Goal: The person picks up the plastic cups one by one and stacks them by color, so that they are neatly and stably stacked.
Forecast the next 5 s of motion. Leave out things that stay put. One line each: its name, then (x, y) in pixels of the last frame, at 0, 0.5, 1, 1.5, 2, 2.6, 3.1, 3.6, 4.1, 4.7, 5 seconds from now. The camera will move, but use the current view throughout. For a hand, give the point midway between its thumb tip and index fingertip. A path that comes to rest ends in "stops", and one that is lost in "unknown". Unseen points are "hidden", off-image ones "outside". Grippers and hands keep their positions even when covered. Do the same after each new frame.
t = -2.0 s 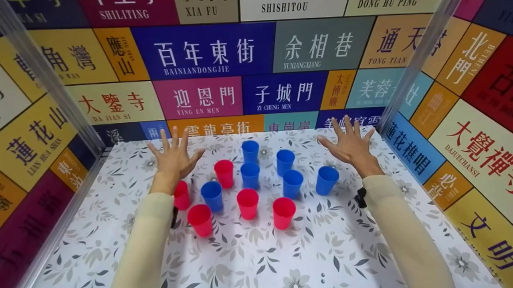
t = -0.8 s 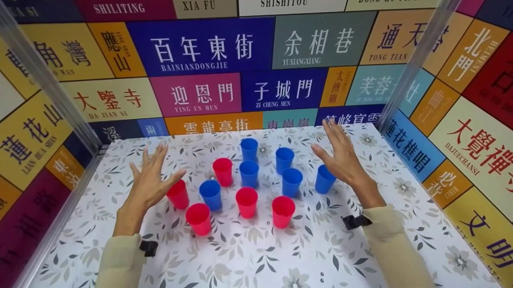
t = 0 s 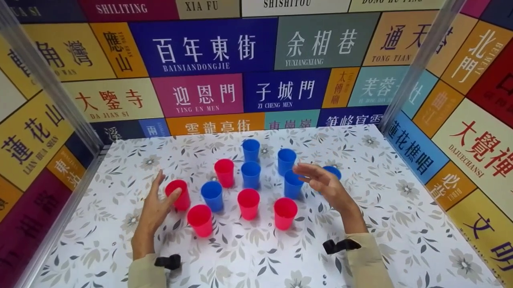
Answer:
red plastic cup: (285, 214) (285, 214) (285, 214) (285, 213) (285, 213) (284, 210) (275, 202) (260, 185) (233, 172) (199, 165) (185, 166)
left hand: (176, 175) (180, 180) (183, 182) stops
right hand: (308, 171) (295, 187) (288, 199) (289, 204) (289, 205) (288, 202) (279, 195) (262, 177) (235, 161) (201, 155) (187, 156)

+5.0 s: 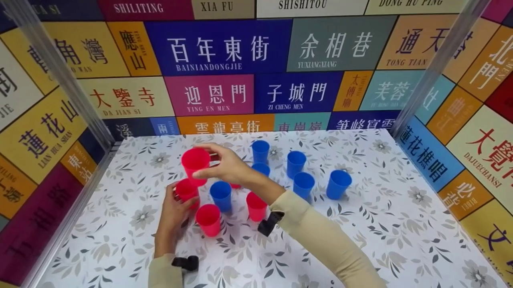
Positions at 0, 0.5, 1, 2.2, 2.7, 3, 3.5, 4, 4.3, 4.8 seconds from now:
red plastic cup: (196, 166) (186, 170) (185, 174) (187, 188) stops
right hand: (199, 156) (189, 160) (188, 164) (208, 168) (244, 167) (255, 176) (266, 180) (262, 190) (261, 195) (260, 198)

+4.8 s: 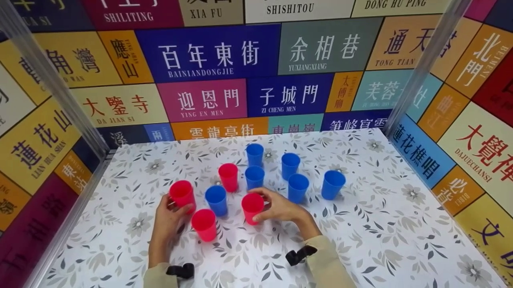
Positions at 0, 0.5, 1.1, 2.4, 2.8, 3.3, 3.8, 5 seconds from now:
red plastic cup: (252, 208) (251, 205) (242, 198) (191, 163) (175, 169) (173, 175) (178, 181) (182, 190)
right hand: (255, 201) (254, 197) (246, 189) (194, 150) (177, 159) (175, 165) (179, 172) (194, 188)

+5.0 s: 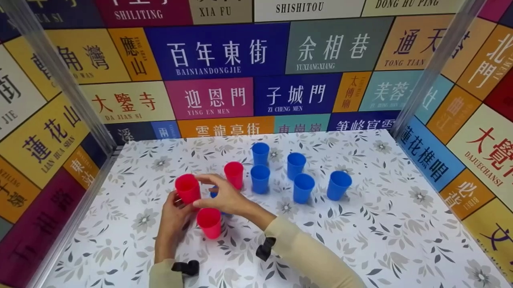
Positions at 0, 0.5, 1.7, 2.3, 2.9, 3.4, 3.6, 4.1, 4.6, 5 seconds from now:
red plastic cup: (209, 222) (209, 222) (209, 222) (209, 221) (207, 220) (207, 214) (205, 209) (194, 200) (188, 180) (186, 168)
right hand: (200, 185) (212, 196) (221, 211) (217, 214) (212, 214) (211, 206) (209, 201) (198, 193) (193, 170) (190, 158)

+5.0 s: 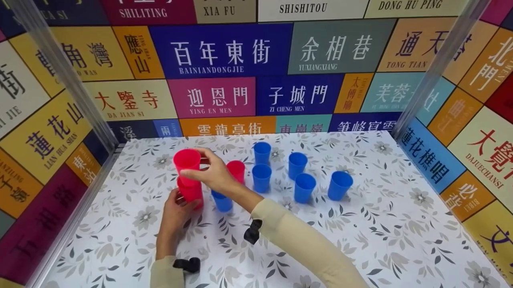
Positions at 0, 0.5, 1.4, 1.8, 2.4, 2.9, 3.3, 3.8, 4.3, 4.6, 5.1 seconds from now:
red plastic cup: (188, 166) (185, 166) (188, 182) stops
right hand: (192, 156) (189, 157) (195, 170) (206, 162) (232, 150) (240, 154) (239, 161) (238, 163) (237, 163) (236, 159) (234, 155)

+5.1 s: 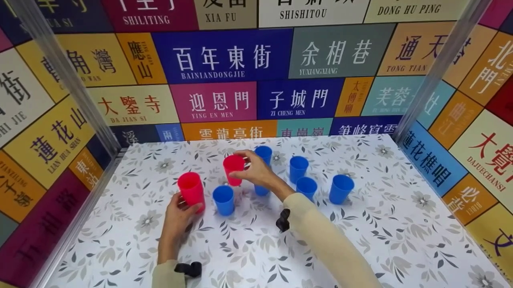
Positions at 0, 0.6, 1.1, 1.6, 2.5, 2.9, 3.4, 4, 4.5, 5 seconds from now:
red plastic cup: (234, 170) (218, 163) (198, 160) (186, 164) (188, 182) stops
right hand: (236, 159) (220, 152) (202, 147) (191, 153) (196, 167) (206, 168) (235, 163) (301, 152) (323, 153) (341, 150)

